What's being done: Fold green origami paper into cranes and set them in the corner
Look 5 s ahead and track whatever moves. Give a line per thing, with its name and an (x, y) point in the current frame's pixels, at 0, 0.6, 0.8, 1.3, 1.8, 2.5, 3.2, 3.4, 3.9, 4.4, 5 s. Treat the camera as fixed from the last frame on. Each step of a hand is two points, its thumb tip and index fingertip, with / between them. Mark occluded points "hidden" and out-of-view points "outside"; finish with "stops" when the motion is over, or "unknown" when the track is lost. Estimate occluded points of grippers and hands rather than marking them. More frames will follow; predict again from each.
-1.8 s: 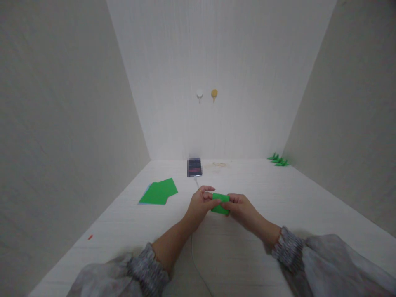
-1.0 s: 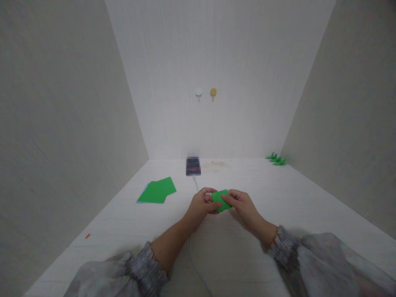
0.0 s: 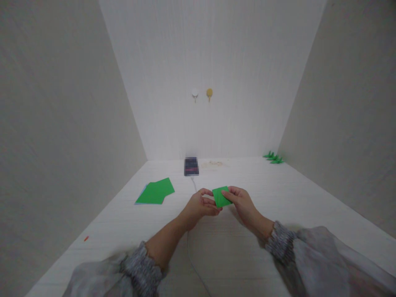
folded green origami paper: (222, 196) (220, 205) (219, 203) (220, 199) (220, 199) (217, 215) (217, 218) (218, 219) (219, 220) (219, 219) (219, 216)
left hand: (220, 213)/(213, 196) (218, 196)/(216, 202) (220, 199)/(215, 205) (220, 207)/(215, 204) (221, 214)/(218, 204) (212, 208)/(214, 205) (210, 212)/(213, 210) (211, 213)/(213, 211) (212, 215)/(217, 216) (212, 218)/(214, 220) (212, 217)/(212, 218)
right hand: (222, 192)/(222, 197) (219, 198)/(222, 203) (219, 196)/(220, 201) (220, 194)/(221, 199) (221, 193)/(222, 198) (220, 208)/(217, 208) (224, 211)/(221, 213) (224, 212)/(222, 213) (226, 213)/(222, 216) (227, 216)/(221, 219) (228, 215)/(220, 216)

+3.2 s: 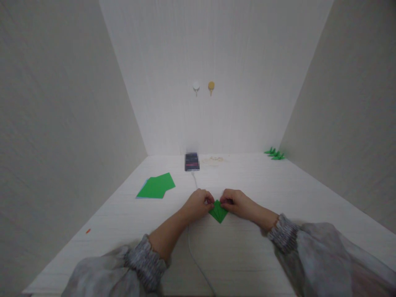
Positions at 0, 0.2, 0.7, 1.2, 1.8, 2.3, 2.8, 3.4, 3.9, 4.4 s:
left hand: (211, 206)/(214, 204) (212, 206)/(214, 204) (213, 208)/(218, 209) (213, 211)/(215, 213) (213, 211)/(214, 211) (213, 209)/(212, 209) (214, 207)/(212, 209) (215, 211)/(212, 210) (214, 215)/(211, 210) (215, 210)/(211, 209)

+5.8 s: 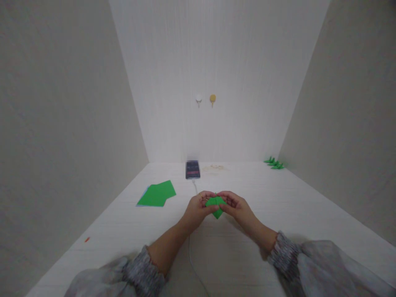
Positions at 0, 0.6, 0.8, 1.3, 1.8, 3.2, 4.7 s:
left hand: (220, 208)/(215, 198) (218, 208)/(215, 207) (216, 208)/(216, 203) (217, 208)/(218, 204) (216, 205)/(219, 208) (223, 216)/(222, 201) (218, 213)/(218, 200)
right hand: (220, 205)/(218, 197) (222, 208)/(224, 209) (223, 212)/(222, 210) (223, 218)/(219, 216) (222, 216)/(221, 218) (226, 212)/(222, 206) (227, 204)/(222, 206)

